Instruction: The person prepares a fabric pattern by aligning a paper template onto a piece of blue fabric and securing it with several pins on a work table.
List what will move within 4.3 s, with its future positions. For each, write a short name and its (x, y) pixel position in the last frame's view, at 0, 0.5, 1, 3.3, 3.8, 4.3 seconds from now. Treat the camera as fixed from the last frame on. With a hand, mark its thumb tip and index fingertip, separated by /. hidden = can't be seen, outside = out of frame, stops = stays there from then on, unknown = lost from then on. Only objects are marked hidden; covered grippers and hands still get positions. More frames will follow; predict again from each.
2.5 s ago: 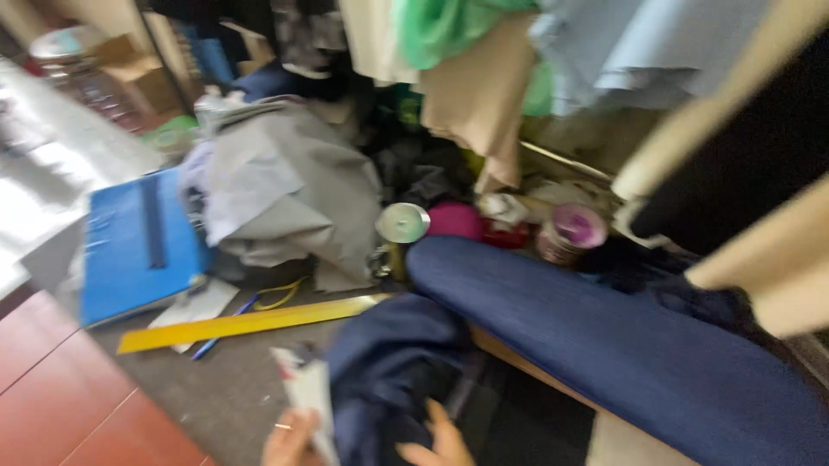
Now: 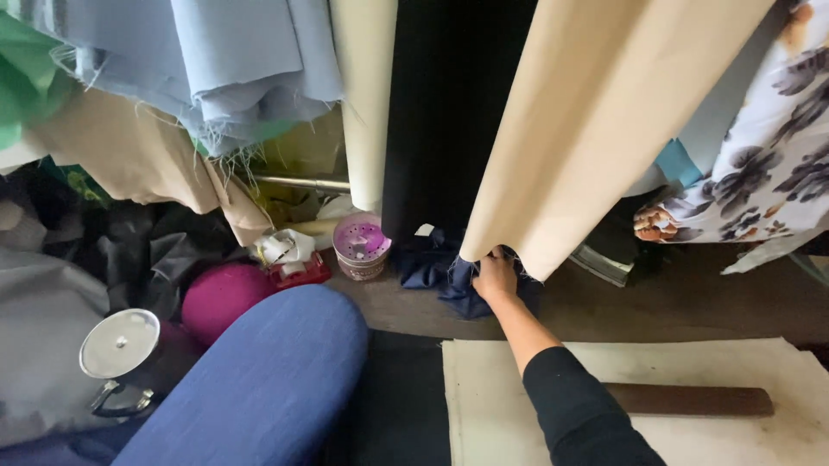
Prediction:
large frayed navy fabric: (451, 274) (451, 438) outside stops
dark wooden block: (686, 400) (686, 400) (693, 411) (552, 316) stops
right hand: (475, 279)/(482, 264) outside (664, 426)/(653, 377) unknown

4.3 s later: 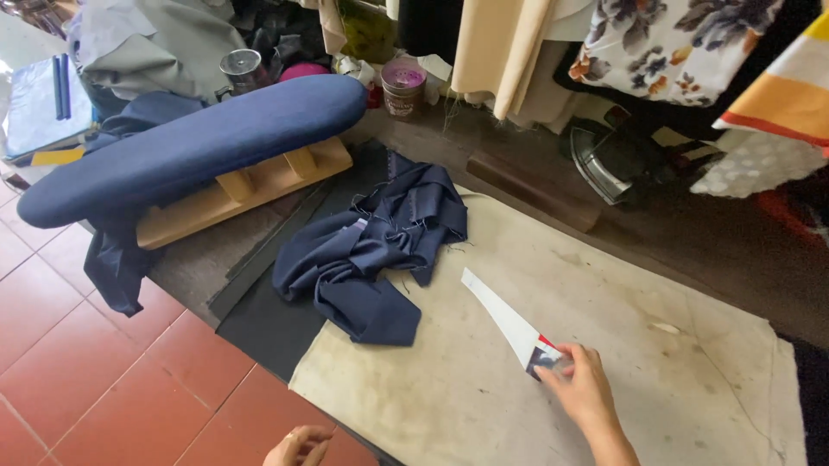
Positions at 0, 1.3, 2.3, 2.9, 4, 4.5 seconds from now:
white paper template: (518, 331) (565, 324) (561, 314) stops
large frayed navy fabric: (376, 246) (382, 246) (394, 248) (413, 280) (405, 273) (406, 278)
left hand: (325, 439)/(333, 437) (282, 267)/(286, 264) (332, 250)/(333, 250) (371, 336)/(381, 326) (315, 287)/(315, 275) (326, 300)/(323, 285)
right hand: (541, 370)/(556, 351) (589, 350)/(592, 341) (509, 351)/(507, 365) (504, 351)/(499, 368) (503, 347)/(497, 366) (497, 315)/(496, 338)

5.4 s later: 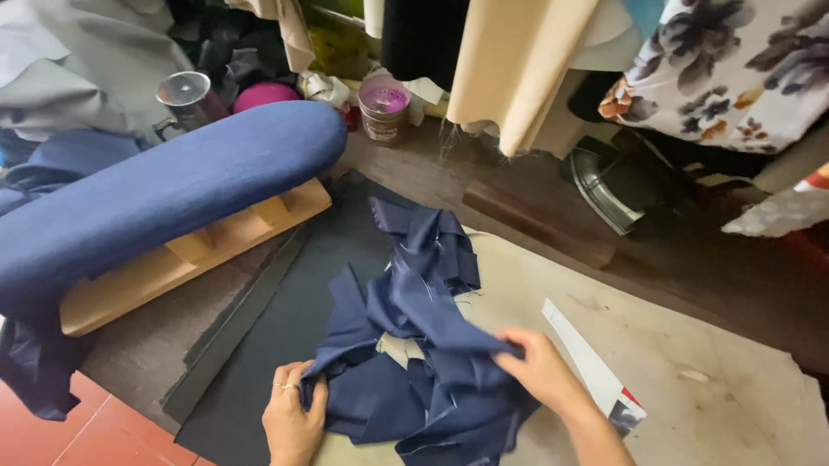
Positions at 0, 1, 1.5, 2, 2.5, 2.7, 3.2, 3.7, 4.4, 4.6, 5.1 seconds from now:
white paper template: (596, 371) (621, 346) stops
small navy fabric piece: hidden hidden hidden hidden hidden hidden (383, 429) (417, 432) (553, 441) (564, 450) outside
large frayed navy fabric: (414, 337) (429, 341) (420, 341) (441, 353) (426, 340) (427, 326) (408, 269) (395, 281) stops
left hand: (320, 382)/(316, 365) (325, 380)/(320, 367) (324, 384)/(318, 368) (309, 380)/(314, 370) (331, 369)/(342, 349) (297, 326)/(301, 341) (211, 403)/(185, 398) outside (178, 395)/(172, 401) (186, 381)/(129, 389) (459, 454)/(447, 447)
right hand: (497, 357)/(483, 352) (651, 367)/(654, 363) (424, 370)/(405, 344) (513, 310)/(514, 287) outside/(472, 407) (513, 414)/(498, 394) (479, 335)/(474, 298) (427, 441)/(426, 404) (595, 416)/(591, 413) (604, 428)/(606, 421) (523, 419)/(514, 419)

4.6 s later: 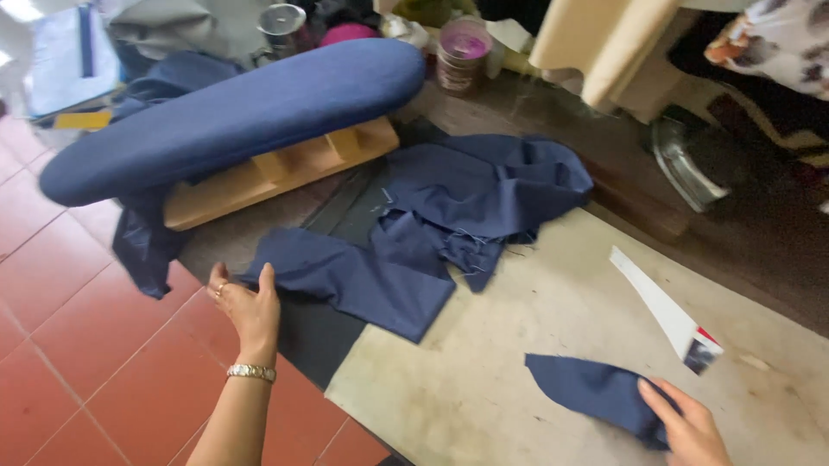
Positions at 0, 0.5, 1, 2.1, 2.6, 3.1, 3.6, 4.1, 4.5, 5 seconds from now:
white paper template: (668, 313) (668, 313) (668, 313) (668, 313) (670, 308) (586, 332) (543, 358) (545, 351) stops
small navy fabric piece: (598, 393) (524, 370) (517, 370) (523, 367) (519, 357) (505, 373) stops
large frayed navy fabric: (453, 214) (453, 214) (455, 203) (472, 198) stops
left hand: (265, 268)/(220, 267) (498, 368)/(487, 361) (384, 320)/(388, 301) (468, 344)/(454, 342) (454, 316)/(451, 310) (485, 317)/(489, 308) (496, 340)/(488, 340) (481, 329)/(470, 333) stops
right hand: (643, 384)/(646, 381) (565, 349)/(555, 350) (625, 384)/(609, 384) (616, 381)/(621, 394) (689, 354)/(724, 348) (651, 361)/(657, 342) (609, 377)/(602, 382) (607, 375)/(608, 378) (608, 379)/(609, 381) (617, 373)/(617, 366)

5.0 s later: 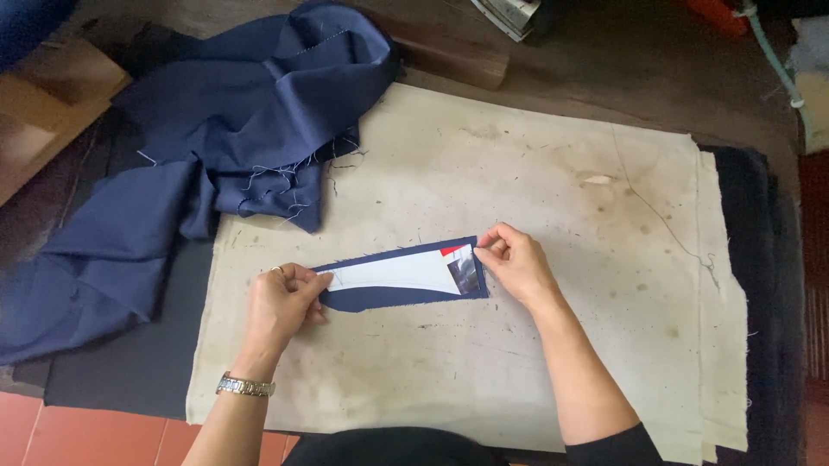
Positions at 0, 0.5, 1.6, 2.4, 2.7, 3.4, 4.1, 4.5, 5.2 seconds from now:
left hand: (329, 280)/(323, 287) (329, 279)/(323, 288) (328, 279)/(322, 288) (321, 283)/(318, 287) (317, 283)/(317, 288) (320, 281)/(317, 287) (326, 315)/(321, 286) (280, 311)/(288, 293) (309, 311)/(318, 281)
right hand: (481, 257)/(481, 249) (559, 230)/(565, 208) (489, 258)/(487, 265) (468, 272)/(477, 272) (460, 276)/(472, 275) (460, 274)/(473, 272) stops

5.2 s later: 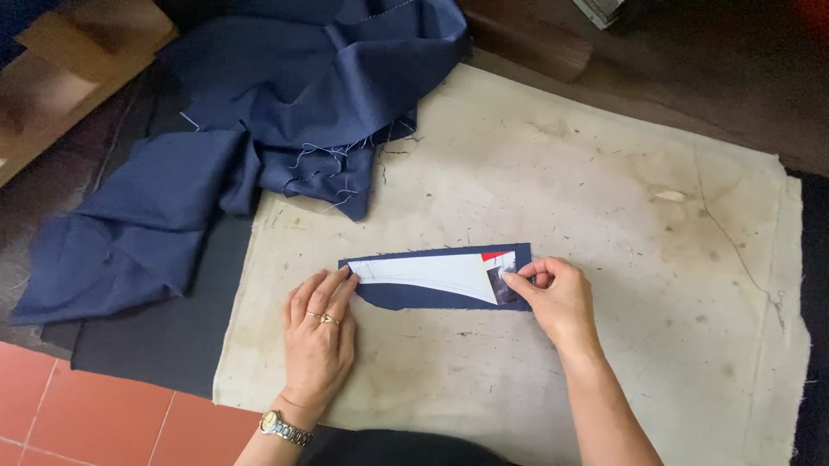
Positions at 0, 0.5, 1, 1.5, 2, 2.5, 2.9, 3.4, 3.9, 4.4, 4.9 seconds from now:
left hand: (342, 308)/(355, 277) (350, 305)/(363, 279) (353, 306)/(366, 280) (354, 304)/(367, 279) (361, 304)/(371, 282) (360, 305)/(374, 282) (363, 306)/(374, 281) (364, 308)/(378, 279) stops

